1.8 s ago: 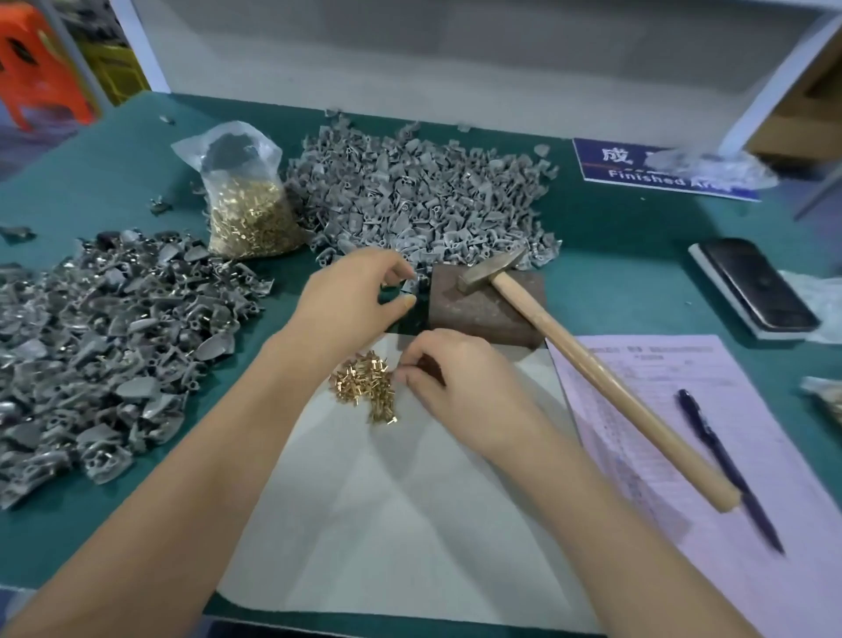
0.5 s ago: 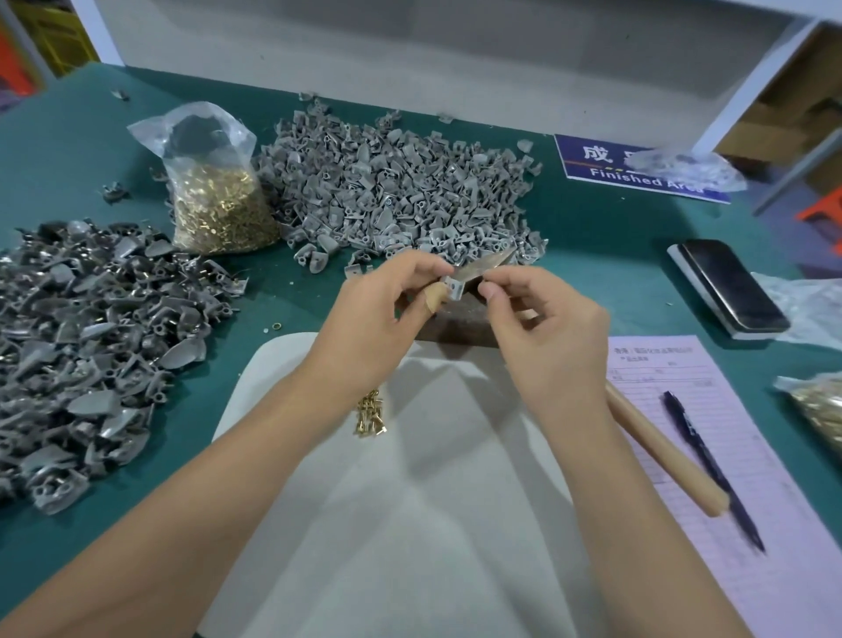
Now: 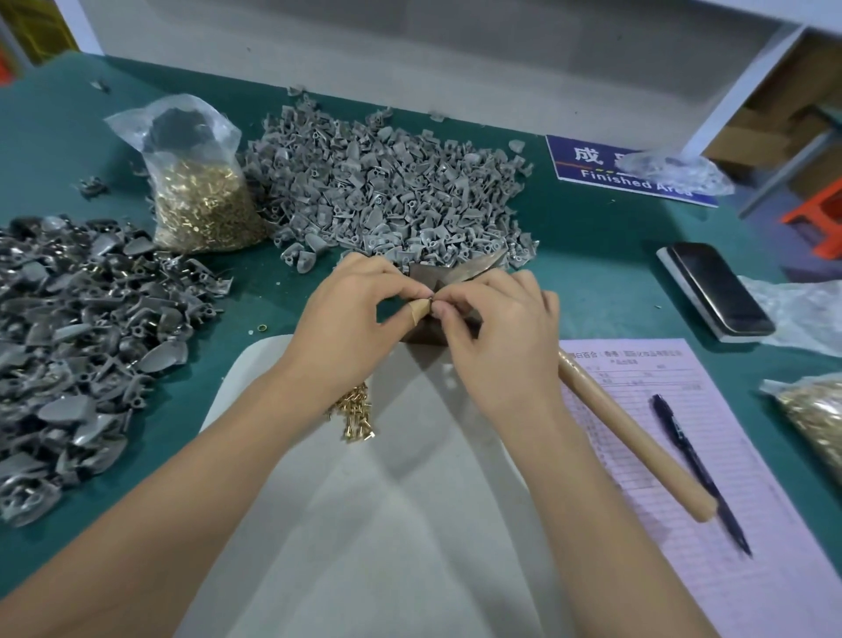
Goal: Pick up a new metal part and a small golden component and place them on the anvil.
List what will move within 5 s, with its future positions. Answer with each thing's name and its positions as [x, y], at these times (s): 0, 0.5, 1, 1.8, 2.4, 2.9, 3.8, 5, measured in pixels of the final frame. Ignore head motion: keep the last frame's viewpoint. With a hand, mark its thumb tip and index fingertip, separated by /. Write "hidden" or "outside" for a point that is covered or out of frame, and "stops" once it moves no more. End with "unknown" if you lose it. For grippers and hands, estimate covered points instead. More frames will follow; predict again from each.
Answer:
right hand: [441, 301]/[435, 302] [448, 300]/[439, 305] [449, 300]/[438, 308] [450, 301]/[442, 304] [444, 294]/[439, 295] [449, 300]/[446, 316] [447, 298]/[445, 314] [493, 299]/[507, 299]

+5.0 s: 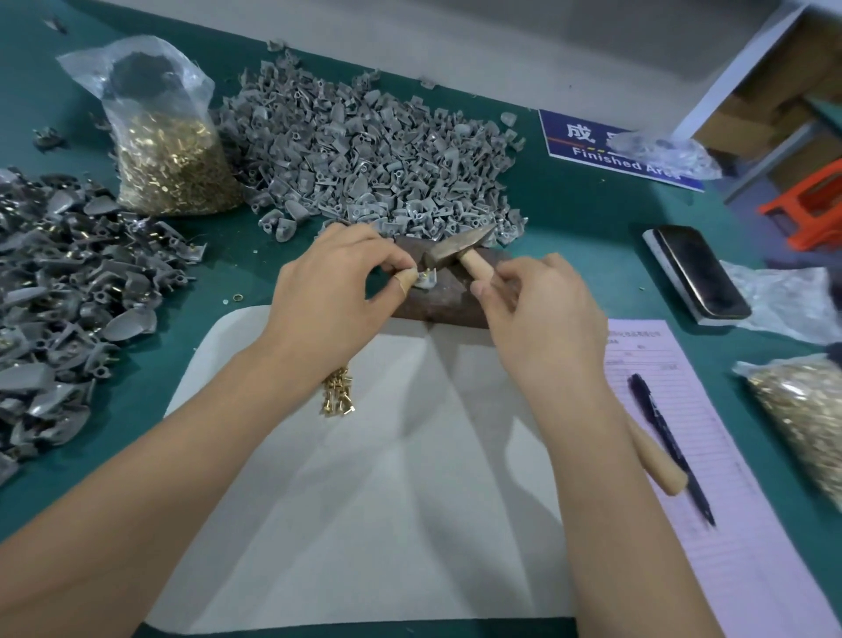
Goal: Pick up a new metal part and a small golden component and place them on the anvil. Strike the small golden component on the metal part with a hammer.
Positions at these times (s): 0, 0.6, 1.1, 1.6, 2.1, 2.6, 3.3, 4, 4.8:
hammer with wooden handle: [559, 360] [592, 342] [575, 345] [578, 340] [577, 362] [561, 369] [561, 357] stops
small gray metal part: [425, 279] [424, 276] [425, 275] [425, 276] [426, 276] [383, 290] [7, 342] hidden hidden
small golden rivet: [425, 275] [424, 272] [424, 271] [424, 272] [425, 272] [381, 287] hidden hidden hidden
left hand: [409, 267]/[409, 271] [409, 265]/[411, 268] [413, 263]/[416, 264] [415, 264]/[416, 262] [413, 263]/[414, 259] [365, 277]/[369, 277] outside [257, 325]/[285, 311] [335, 259]/[333, 253]
right hand: [479, 274]/[494, 275] [508, 254]/[510, 238] [497, 257]/[491, 228] [510, 250]/[504, 218] [501, 273]/[511, 279] [410, 274]/[412, 261] [29, 322]/[7, 331] [354, 325]/[342, 329] [350, 347]/[347, 345]

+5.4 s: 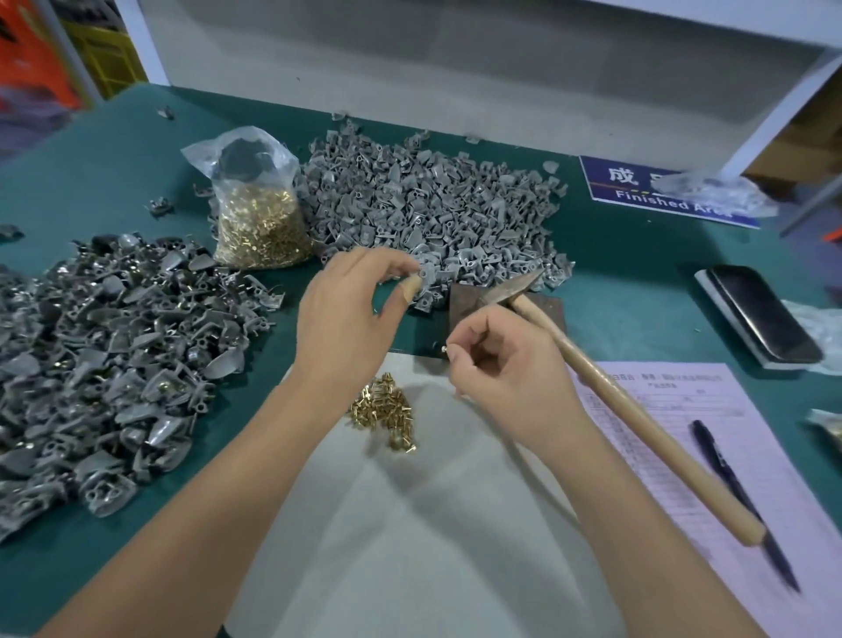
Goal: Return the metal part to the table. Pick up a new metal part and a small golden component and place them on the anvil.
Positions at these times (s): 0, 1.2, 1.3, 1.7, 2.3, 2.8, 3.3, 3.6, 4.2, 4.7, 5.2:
small gray metal part: [421, 278] [477, 329] [476, 328] [479, 328] [487, 333] [464, 301] [472, 312] [473, 314] [485, 327] [475, 329] [478, 329]
small golden rivet: [445, 350] [480, 323] [479, 322] [481, 323] [486, 322] hidden hidden hidden [486, 318] [476, 322] [480, 323]
left hand: [412, 281]/[414, 268] [466, 325]/[471, 317] [465, 325]/[470, 317] [464, 326]/[469, 320] [472, 328]/[478, 326] [449, 300]/[452, 302] [455, 311]/[459, 312] [457, 314]/[461, 313] [469, 326]/[477, 319] stops
right hand: [450, 353]/[451, 348] [486, 329]/[488, 291] [487, 329]/[484, 292] [490, 326]/[483, 301] [508, 314]/[493, 310] [480, 325]/[474, 314] [500, 347]/[485, 329] [502, 348]/[489, 338] [512, 316]/[496, 298] [482, 326]/[478, 328] [488, 321]/[480, 326]

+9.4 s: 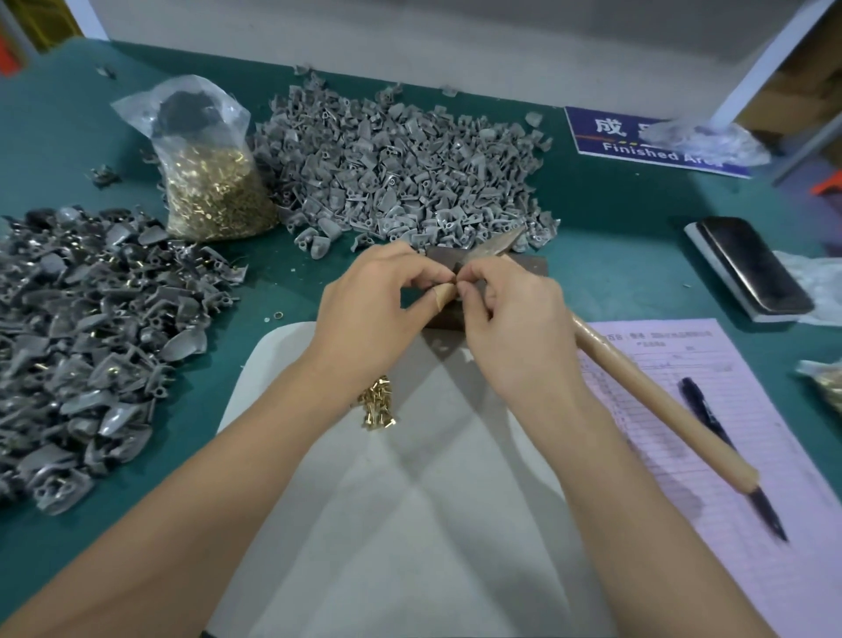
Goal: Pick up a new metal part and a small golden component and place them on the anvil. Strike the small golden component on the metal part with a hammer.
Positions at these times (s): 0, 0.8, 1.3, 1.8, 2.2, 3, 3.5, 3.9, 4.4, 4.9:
hammer with wooden handle: [614, 363] [614, 363] [614, 364] [631, 347] [652, 331] [641, 339] [655, 366] [633, 376] [639, 366] [631, 357]
small gray metal part: [457, 289] [457, 290] [464, 290] [466, 291] [467, 291] [466, 290] [464, 291] [465, 290] [431, 292] [146, 363]
small golden rivet: [457, 281] [457, 283] [463, 284] [465, 286] [467, 287] [464, 287] [463, 288] [464, 286] [430, 289] hidden
left hand: [453, 286]/[455, 283] [453, 284]/[454, 279] [453, 285]/[457, 282] [452, 285]/[454, 282] [455, 287]/[458, 283] [457, 283]/[457, 284] [456, 282]/[456, 283] [456, 280]/[453, 283] [414, 285]/[418, 301] [122, 367]/[128, 360]
right hand: [467, 281]/[458, 289] [472, 282]/[461, 299] [516, 280]/[529, 272] [560, 254]/[561, 226] [552, 225]/[540, 216] [573, 244]/[556, 222] [553, 254]/[542, 248] [552, 262]/[556, 247] [476, 274]/[469, 254] [170, 356]/[162, 365]

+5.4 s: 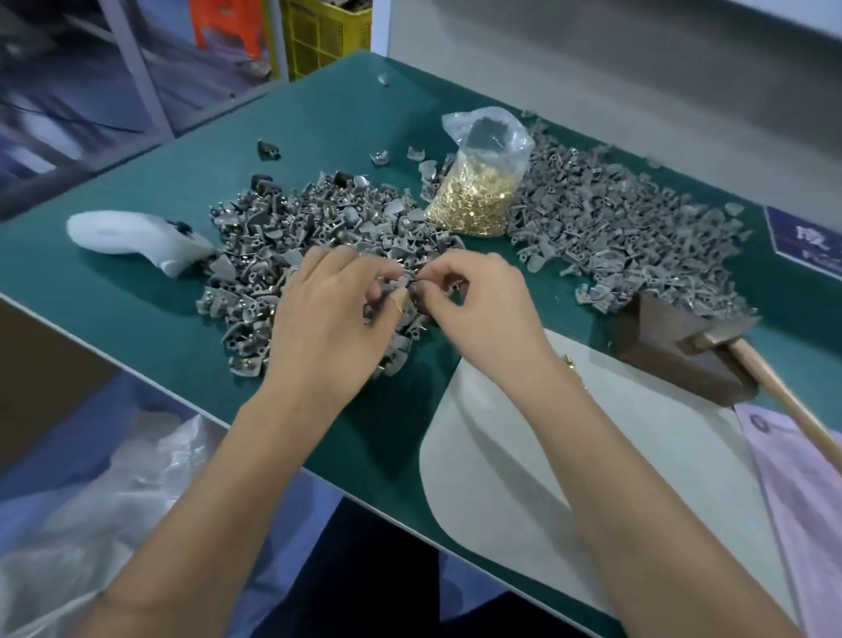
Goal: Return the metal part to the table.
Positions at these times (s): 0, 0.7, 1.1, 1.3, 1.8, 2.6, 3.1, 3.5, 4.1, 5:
handful of gray metal parts: [559, 237] [559, 237] [559, 237] [569, 223] [563, 233] [576, 292] [573, 290] [561, 289] [577, 307] [583, 304]
left hand: [397, 289]/[397, 273] [573, 342]/[574, 349] [615, 250]/[605, 236] [626, 245]/[601, 207] [614, 248]/[600, 228] [580, 263]/[566, 238] [569, 259]/[562, 233] [550, 258]/[569, 248] [558, 291]/[573, 281] [539, 315]/[555, 300]
right hand: [425, 283]/[417, 288] [613, 378]/[609, 361] [617, 371]/[609, 360] [618, 368]/[615, 344] [615, 371]/[611, 350] [627, 275]/[633, 272] [612, 249]/[632, 254] [571, 297]/[571, 274] [600, 326]/[597, 308] [608, 388]/[596, 379]

